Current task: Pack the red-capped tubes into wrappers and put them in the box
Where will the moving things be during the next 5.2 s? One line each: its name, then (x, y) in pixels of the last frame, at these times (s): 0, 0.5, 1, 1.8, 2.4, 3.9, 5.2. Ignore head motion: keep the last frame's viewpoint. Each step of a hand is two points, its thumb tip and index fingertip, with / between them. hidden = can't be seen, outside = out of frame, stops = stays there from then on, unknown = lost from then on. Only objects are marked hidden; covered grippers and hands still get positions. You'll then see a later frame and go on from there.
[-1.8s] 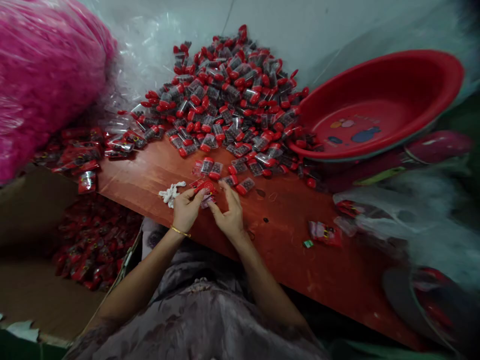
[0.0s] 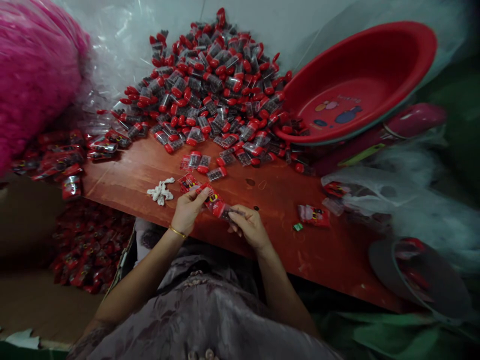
red printed wrapper: (211, 199) (210, 189) (203, 191) (195, 197) (114, 216) hidden hidden
red-capped tube: (224, 212) (216, 201) (210, 202) (195, 199) (111, 215) hidden hidden
red printed wrapper: hidden hidden hidden hidden (192, 189) (209, 191) (216, 199)
red-capped tube: (217, 174) (217, 174) (217, 174) (217, 174) (217, 174) (217, 174) (234, 213)
left hand: (213, 189)/(211, 191) (215, 194)/(212, 198) (217, 194)/(220, 198) (209, 202)/(213, 204) (132, 218)/(138, 215) (211, 188)/(210, 188) (219, 192)/(214, 195)
right hand: (229, 212)/(228, 218) (222, 206)/(218, 210) (220, 209)/(216, 212) (200, 210)/(205, 213) (202, 185)/(205, 172) (215, 191)/(213, 203) (235, 215)/(230, 212)

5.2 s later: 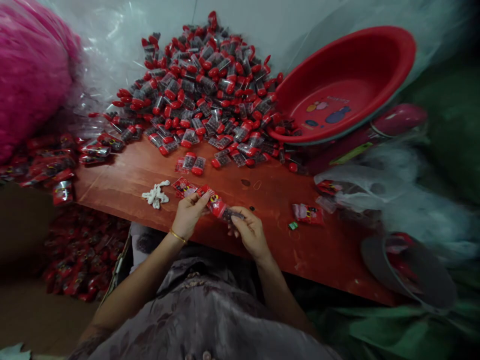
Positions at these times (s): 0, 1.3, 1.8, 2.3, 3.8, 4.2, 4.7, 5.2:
red printed wrapper: (211, 201) (151, 201) hidden hidden hidden hidden hidden hidden
red-capped tube: (229, 214) (148, 198) hidden hidden hidden hidden hidden hidden
bunch of red-capped tubes: hidden hidden (244, 100) (239, 127) (245, 177) stops
left hand: (214, 194)/(210, 197) (162, 202)/(167, 202) unknown
right hand: (231, 216)/(226, 214) (214, 178)/(214, 179) (237, 82)/(250, 83) (226, 112)/(231, 115) (233, 195)/(219, 192) (221, 196)/(217, 197) (206, 197)/(206, 190) (191, 197)/(186, 193)

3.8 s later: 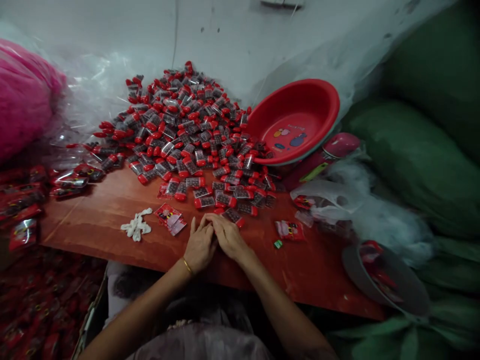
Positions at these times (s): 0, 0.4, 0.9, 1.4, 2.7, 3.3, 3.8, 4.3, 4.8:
red printed wrapper: (172, 219) (172, 219) (172, 219) (168, 226) (176, 234) (175, 235) (182, 241) (183, 242) (185, 235)
red-capped tube: hidden hidden hidden hidden hidden (212, 244) (202, 259) (202, 252) (200, 243)
left hand: (216, 238)/(219, 229) (213, 240)/(218, 227) (169, 221)/(169, 211) (169, 228)/(162, 210) (174, 231)/(170, 233) (173, 229)/(170, 237) (181, 233)/(177, 239) (186, 238)/(185, 239) (192, 238)/(192, 236)
right hand: (215, 221)/(202, 218) (204, 222)/(201, 223) (190, 224)/(190, 216) (174, 225)/(169, 221) (197, 238)/(198, 238) (209, 249)/(212, 246) (201, 261)/(202, 261) (200, 253)/(200, 253) (197, 242)/(198, 243)

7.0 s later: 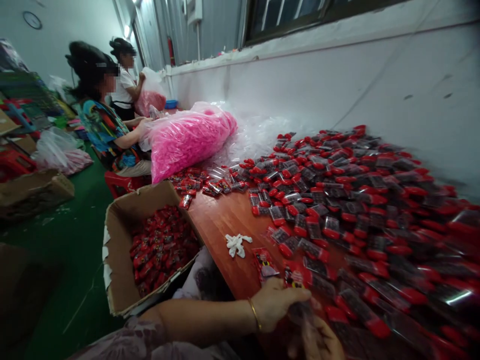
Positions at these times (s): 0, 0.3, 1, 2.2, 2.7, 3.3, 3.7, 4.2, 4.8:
red printed wrapper: (295, 282) (302, 299) (292, 300) hidden hidden hidden hidden hidden hidden
red printed wrapper: hidden hidden (270, 265) (270, 265) (258, 262) (292, 279) (307, 289) (298, 285) (306, 297)
red-capped tube: hidden hidden hidden hidden hidden hidden hidden (338, 320) (311, 339)
left hand: (311, 290)/(312, 307) (318, 310)/(318, 324) (305, 318)/(302, 322) unknown

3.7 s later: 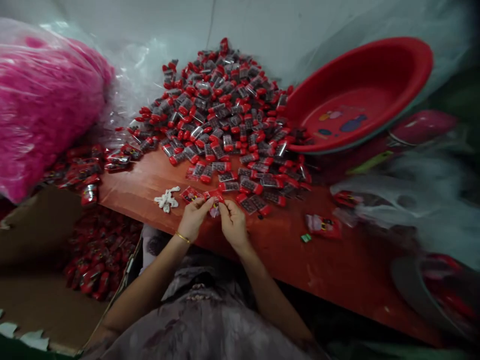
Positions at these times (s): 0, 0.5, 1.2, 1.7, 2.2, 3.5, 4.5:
red printed wrapper: (215, 202) (210, 203) (214, 208) (217, 204) (211, 200) (206, 194) (164, 209)
red-capped tube: hidden (244, 204) (230, 228) (230, 217) (223, 213) (213, 203) (164, 209)
left hand: (219, 199)/(217, 201) (211, 198)/(209, 200) (217, 203)/(212, 209) (225, 212)/(222, 210) (220, 206)/(219, 216) (214, 198)/(218, 206) (168, 212)/(173, 221)
right hand: (220, 204)/(216, 209) (245, 210)/(249, 202) (229, 229)/(225, 231) (225, 218)/(223, 220) (221, 215)/(221, 216) (220, 216)/(218, 217) (223, 210)/(232, 206)

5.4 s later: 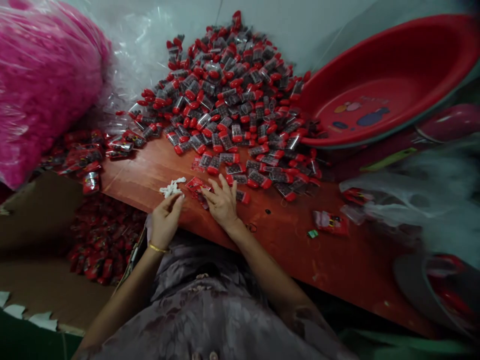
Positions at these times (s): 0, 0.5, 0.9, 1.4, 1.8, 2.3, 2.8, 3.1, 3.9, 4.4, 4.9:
red printed wrapper: (201, 194) (218, 195) (221, 200) (214, 197) (218, 200) (224, 206) (224, 204) (221, 201) (213, 204) (114, 221) hidden
red-capped tube: (241, 197) (241, 197) (241, 197) (243, 212) (250, 218) (240, 226) (236, 219) (232, 211) (217, 208) (114, 221) hidden
left hand: (184, 199)/(183, 195) (218, 193)/(217, 191) (219, 198)/(217, 198) (213, 189)/(210, 194) (217, 194)/(210, 202) (222, 197)/(218, 203) (231, 205)/(225, 202) (231, 206)/(226, 204) (227, 206)/(229, 206) (125, 216)/(132, 209) (186, 201)/(184, 196)
right hand: (206, 195)/(200, 190) (222, 199)/(219, 199) (223, 201)/(219, 210) (253, 214)/(245, 199) (243, 220)/(257, 211) (246, 229)/(237, 224) (242, 219)/(234, 216) (237, 214)/(230, 213) (223, 213)/(224, 218) (201, 192)/(197, 183) (204, 196)/(200, 194)

